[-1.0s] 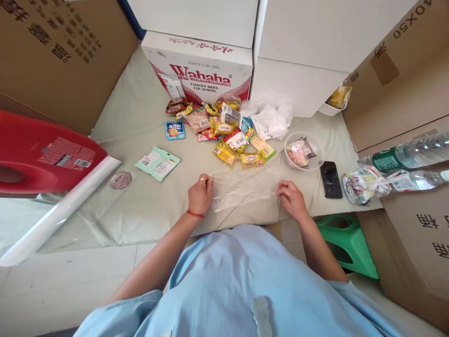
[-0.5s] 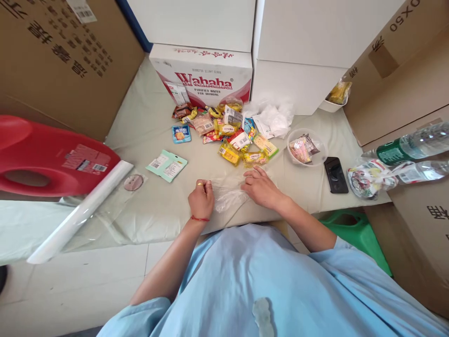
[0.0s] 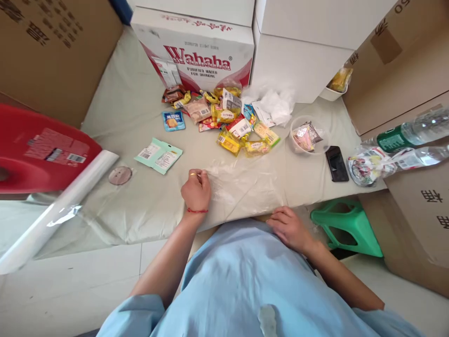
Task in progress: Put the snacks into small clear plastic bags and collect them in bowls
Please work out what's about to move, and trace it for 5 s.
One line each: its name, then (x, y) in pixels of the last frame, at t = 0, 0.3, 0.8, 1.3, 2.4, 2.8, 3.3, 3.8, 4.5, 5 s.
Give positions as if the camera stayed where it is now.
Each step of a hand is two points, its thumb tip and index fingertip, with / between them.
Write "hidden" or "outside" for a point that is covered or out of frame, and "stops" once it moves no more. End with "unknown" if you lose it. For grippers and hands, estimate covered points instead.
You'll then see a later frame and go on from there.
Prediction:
clear plastic film sheet: (242, 187) (240, 191) (247, 190) (247, 187) (242, 197) stops
yellow snack packet with green ends: (267, 135) (267, 135) (267, 135) (261, 130) (232, 187) (232, 187) (232, 187) (232, 187) (244, 179) (230, 192)
white snack sachet: (263, 114) (263, 114) (263, 114) (263, 114) (263, 114) (261, 108) (267, 118) (234, 184) (245, 168) (227, 181)
left hand: (203, 171)/(203, 173) (209, 181)/(199, 172) (217, 176)/(212, 174) (227, 197)/(219, 179) (223, 194)/(220, 178) (222, 193)/(219, 178) (222, 193)/(220, 177) (222, 193)/(219, 177) (222, 193)/(218, 176) (219, 193)/(209, 175)
right hand: (275, 224)/(266, 223) (254, 197)/(249, 200) (228, 232)/(223, 234) (263, 139)/(266, 131) (227, 145)/(224, 140) (262, 115)/(271, 111) (270, 127)/(276, 120) (245, 194)/(236, 181) (254, 179)/(247, 166) (236, 191)/(230, 179)

